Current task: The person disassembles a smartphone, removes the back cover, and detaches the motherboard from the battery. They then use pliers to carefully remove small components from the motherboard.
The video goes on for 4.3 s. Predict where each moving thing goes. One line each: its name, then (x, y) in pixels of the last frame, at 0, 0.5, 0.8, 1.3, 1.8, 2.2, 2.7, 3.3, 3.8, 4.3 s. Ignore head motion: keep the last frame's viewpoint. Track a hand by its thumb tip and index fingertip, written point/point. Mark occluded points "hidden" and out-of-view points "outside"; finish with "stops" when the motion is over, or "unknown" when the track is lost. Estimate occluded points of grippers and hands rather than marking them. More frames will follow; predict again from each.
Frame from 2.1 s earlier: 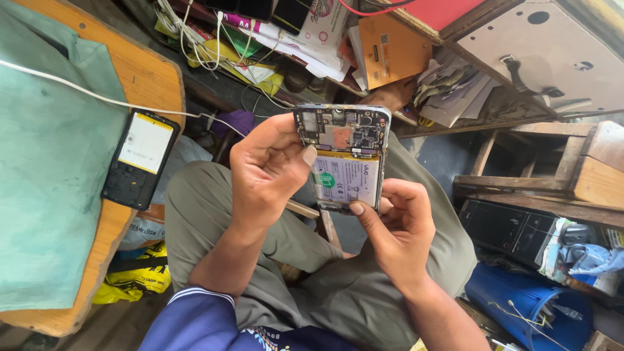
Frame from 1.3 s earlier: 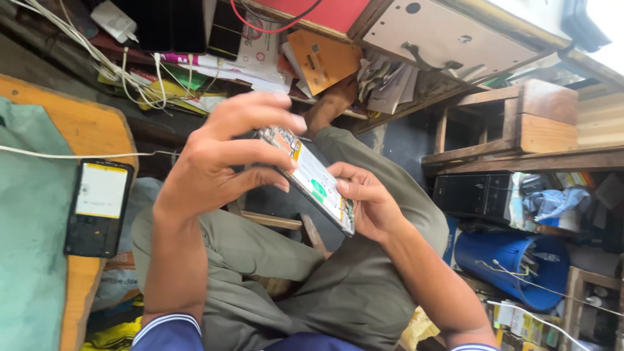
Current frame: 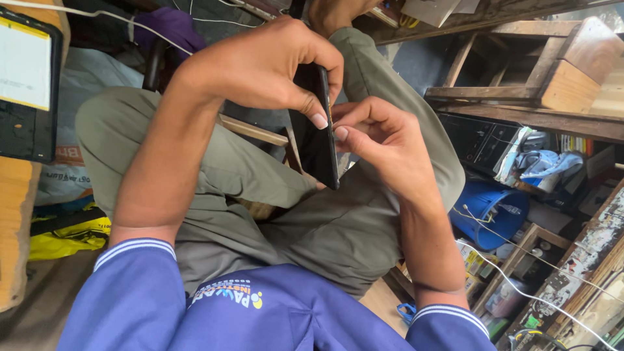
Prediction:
opened smartphone with exposed battery and motherboard: (317, 127) (315, 128) (317, 129) (321, 139) (318, 147) stops
left hand: (318, 126)/(325, 99) (320, 129)/(323, 100) (323, 131)/(323, 101) (330, 139)/(336, 111) (328, 146)/(335, 118) stops
right hand: (343, 131)/(341, 128) (342, 126)/(340, 125) (346, 133)/(348, 127) (356, 145)/(336, 122) (351, 152)/(329, 122) (346, 152)/(336, 128) (343, 151)/(334, 127) (347, 152)/(341, 123) (346, 153)/(346, 135) (346, 153)/(345, 134)

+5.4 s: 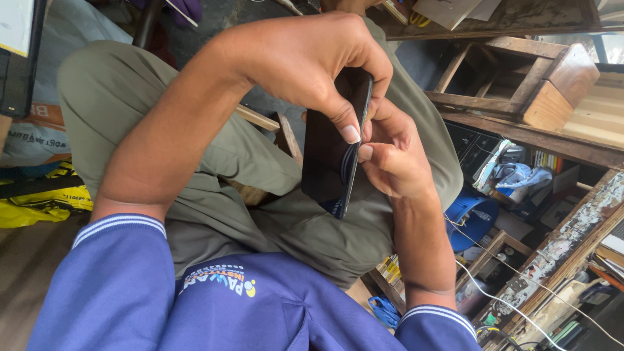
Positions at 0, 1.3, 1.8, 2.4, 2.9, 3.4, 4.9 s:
right hand: (364, 152)/(359, 120) (366, 148)/(357, 110) (367, 147)/(356, 115) (367, 146)/(356, 107) (366, 143)/(358, 112) (366, 144)/(358, 109) (368, 143)/(359, 107)

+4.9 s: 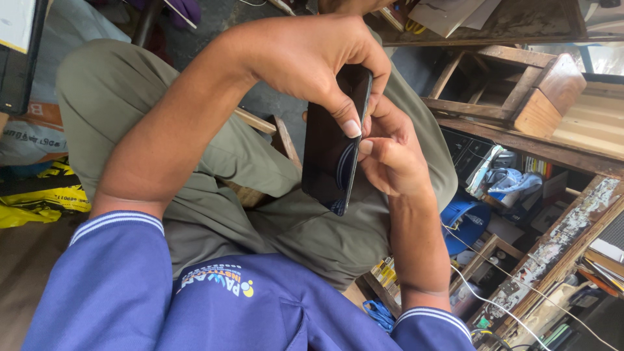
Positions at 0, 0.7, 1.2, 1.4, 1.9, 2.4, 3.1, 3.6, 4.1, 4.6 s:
right hand: (366, 146)/(358, 110) (366, 146)/(359, 109) (368, 145)/(347, 105) (367, 145)/(347, 106) (374, 143)/(345, 99) (364, 148)/(341, 83) stops

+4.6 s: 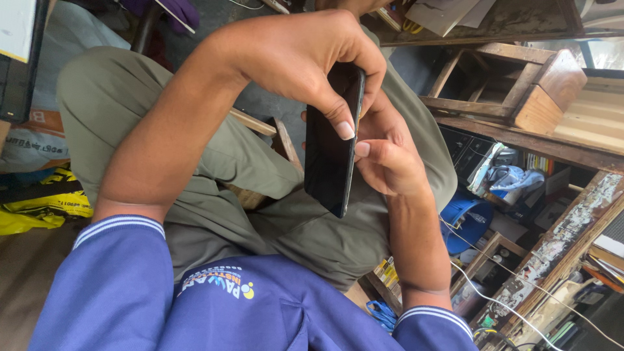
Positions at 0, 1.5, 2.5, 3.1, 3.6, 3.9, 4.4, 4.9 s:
opened smartphone with exposed battery and motherboard: (332, 139) (331, 141) (331, 140) (331, 140) (332, 141) (332, 141) (353, 109) (361, 107)
left hand: (346, 136)/(353, 110) (344, 141)/(351, 113) (345, 140)/(351, 112) (345, 140)/(351, 112) (346, 140)/(351, 113) (345, 139)/(350, 113) (357, 106)/(362, 75) (345, 77)/(366, 71)
right hand: (359, 149)/(335, 82) (357, 150)/(336, 88) (358, 150)/(335, 86) (357, 149)/(335, 86) (357, 150)/(337, 89) (357, 150)/(338, 90) (364, 141)/(350, 77) (339, 151)/(378, 77)

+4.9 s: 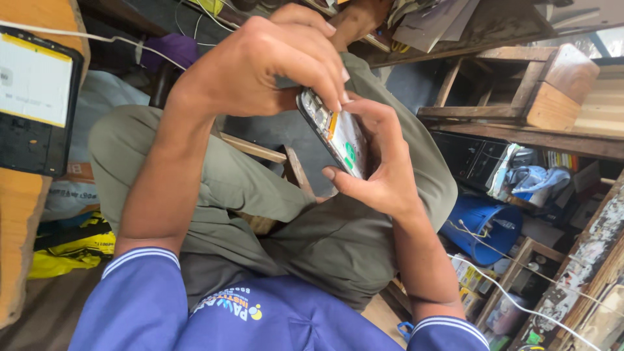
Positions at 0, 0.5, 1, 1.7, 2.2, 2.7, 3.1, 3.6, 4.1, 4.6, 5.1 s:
opened smartphone with exposed battery and motherboard: (336, 134) (336, 137) (337, 142) (337, 143) (336, 140) (332, 142) (337, 138) (373, 79) (381, 128) (386, 133) (383, 133)
left hand: (317, 112)/(330, 106) (311, 102)/(326, 110) (310, 118)/(328, 124) (308, 120)/(325, 125) (307, 117)/(329, 113) (311, 113)/(326, 114) (314, 105)/(336, 103) (364, 59)/(374, 23) (392, 106)/(404, 74) (399, 118)/(410, 87) (400, 116)/(410, 88)
right hand: (327, 173)/(350, 105) (328, 177)/(348, 112) (329, 179)/(348, 114) (329, 180)/(345, 114) (329, 180)/(350, 116) (328, 184)/(344, 118) (329, 177)/(353, 114) (341, 124)/(397, 73) (404, 106)/(417, 92) (404, 115)/(417, 106) (403, 116)/(415, 107)

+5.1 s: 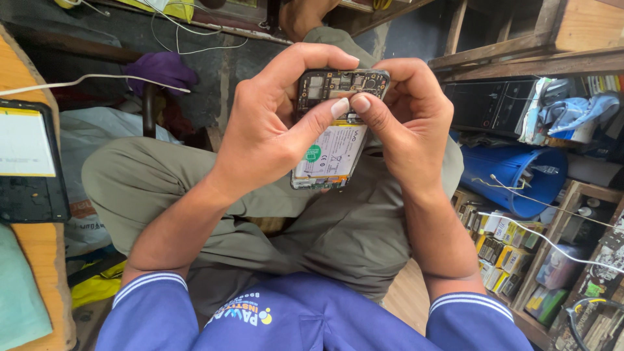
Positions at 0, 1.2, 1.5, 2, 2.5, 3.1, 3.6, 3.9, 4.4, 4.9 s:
opened smartphone with exposed battery and motherboard: (335, 125) (337, 130) (337, 130) (332, 129) (317, 110) (312, 104) (314, 107) (311, 104) (306, 101) (309, 110)
left hand: (343, 105)/(344, 70) (336, 114)/(346, 65) (338, 110)/(347, 67) (341, 96)/(343, 71) (319, 71)/(322, 41) (317, 67)/(318, 39) (322, 69)/(325, 44) (315, 62)/(324, 35) (307, 60)/(317, 32) (315, 66)/(325, 39)
right hand: (359, 98)/(372, 82) (360, 96)/(373, 80) (360, 96)/(372, 80) (357, 99)/(370, 83) (351, 99)/(368, 71) (333, 98)/(340, 87) (330, 99)/(342, 91) (331, 107)/(339, 89) (318, 108)/(314, 92) (317, 110)/(325, 98)

